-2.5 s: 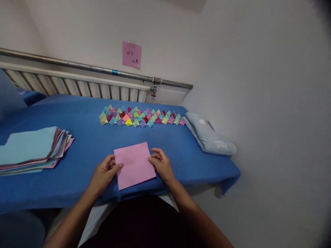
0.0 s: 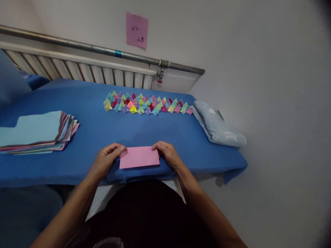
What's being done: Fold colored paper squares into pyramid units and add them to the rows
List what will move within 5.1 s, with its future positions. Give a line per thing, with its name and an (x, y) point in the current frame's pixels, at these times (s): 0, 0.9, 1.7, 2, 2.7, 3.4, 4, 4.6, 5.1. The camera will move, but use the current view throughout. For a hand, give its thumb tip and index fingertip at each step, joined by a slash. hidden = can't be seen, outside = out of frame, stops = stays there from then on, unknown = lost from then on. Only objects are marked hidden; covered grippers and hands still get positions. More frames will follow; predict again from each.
pink origami paper: (139, 157) (142, 151) (142, 149) (143, 149) (138, 156) (137, 153) (136, 154) (137, 154) (138, 157)
left hand: (125, 147)/(125, 149) (129, 163)/(131, 148) (132, 145)/(130, 146) (144, 159)/(147, 153) (141, 166)/(144, 165) (142, 159)/(140, 163) (140, 159)/(136, 162) (136, 160)/(142, 158) (141, 173)/(143, 165)
right hand: (155, 146)/(153, 150) (154, 149)/(157, 147) (154, 157)/(154, 144) (153, 158)/(152, 156) (153, 163)/(148, 162) (154, 157)/(153, 159) (153, 155)/(155, 159) (156, 156)/(154, 154) (150, 173)/(147, 166)

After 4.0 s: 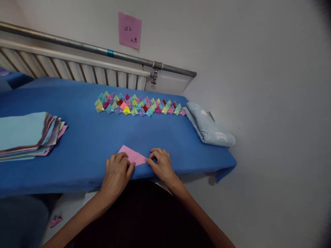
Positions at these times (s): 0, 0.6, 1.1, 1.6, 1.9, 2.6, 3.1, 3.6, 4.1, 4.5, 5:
pink origami paper: (130, 156) (131, 157) (132, 160) (136, 164) (141, 169) (139, 164) (139, 161) stops
left hand: (133, 161)/(130, 165) (130, 163)/(136, 160) (134, 176)/(137, 168) (131, 172)/(135, 170) (132, 165)/(131, 172) (133, 172)/(138, 169) (133, 169)/(135, 167) (135, 163)/(133, 165) (134, 162)/(130, 165) (130, 165)/(142, 164) (137, 173)/(139, 166)
right hand: (147, 158)/(149, 161) (150, 157)/(148, 156) (144, 176)/(141, 168) (149, 168)/(145, 168) (141, 146)/(140, 148) (145, 157)/(140, 157) (149, 168)/(147, 169) (150, 166)/(150, 170) (151, 166)/(152, 170) (152, 168)/(145, 165) (149, 172)/(145, 171)

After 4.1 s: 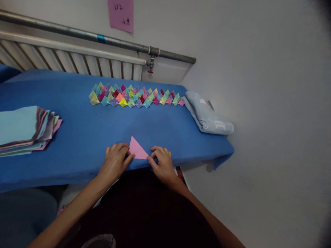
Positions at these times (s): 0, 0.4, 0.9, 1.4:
left hand: (133, 153)/(129, 156) (129, 156)/(140, 155) (136, 163)/(138, 157) (128, 150)/(125, 159)
right hand: (149, 156)/(150, 160) (150, 158)/(144, 155) (148, 162)/(144, 161) (149, 158)/(144, 157)

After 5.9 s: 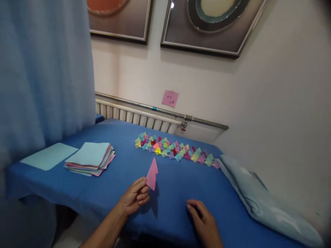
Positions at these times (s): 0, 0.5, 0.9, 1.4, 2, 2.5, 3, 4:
pink origami paper: (152, 175) (157, 196) (159, 198) (162, 200) (168, 208) (171, 212) (173, 208) (162, 219)
left hand: (148, 177)/(142, 184) (151, 192)/(146, 199) (153, 193)/(147, 200) (156, 194)/(148, 201) (162, 201)/(153, 207) (166, 203)/(158, 209) (167, 197)/(163, 205) (168, 197)/(158, 203)
right hand: (187, 201)/(184, 202) (170, 194)/(165, 190) (171, 195)/(163, 193) (176, 197)/(167, 198) (170, 202)/(173, 188) (164, 204)/(167, 203) (167, 198)/(169, 198) (162, 213)/(159, 200)

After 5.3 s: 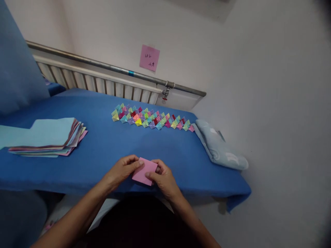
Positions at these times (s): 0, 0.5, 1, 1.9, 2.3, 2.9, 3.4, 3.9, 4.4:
pink origami paper: (145, 172) (144, 166) (146, 138) (149, 141) stops
left hand: (145, 161)/(139, 167) (146, 153)/(138, 161) (149, 130)/(144, 133) (145, 139)/(148, 142) (145, 142)/(146, 142) (146, 140)/(146, 140) (146, 142)/(146, 142) (145, 140)/(145, 141) (143, 139)/(140, 142)
right hand: (146, 174)/(148, 166) (145, 172)/(145, 163) (148, 144)/(148, 138) (154, 140)/(151, 141) (155, 142)/(151, 140) (154, 143)/(151, 141) (154, 141)/(151, 142) (155, 140)/(153, 142) (154, 139)/(154, 141)

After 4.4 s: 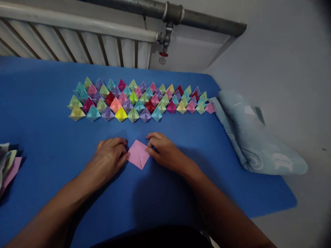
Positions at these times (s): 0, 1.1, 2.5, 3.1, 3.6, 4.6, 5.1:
left hand: (129, 151)/(125, 156) (124, 153)/(137, 152) (131, 159)/(134, 156) (130, 157)/(130, 156) (130, 152)/(128, 154) (131, 149)/(133, 149) (129, 160)/(139, 156)
right hand: (148, 148)/(149, 152) (147, 147)/(143, 148) (143, 156)/(139, 152) (139, 153)/(137, 153) (138, 151)/(140, 154) (136, 143)/(141, 143) (135, 138)/(140, 139)

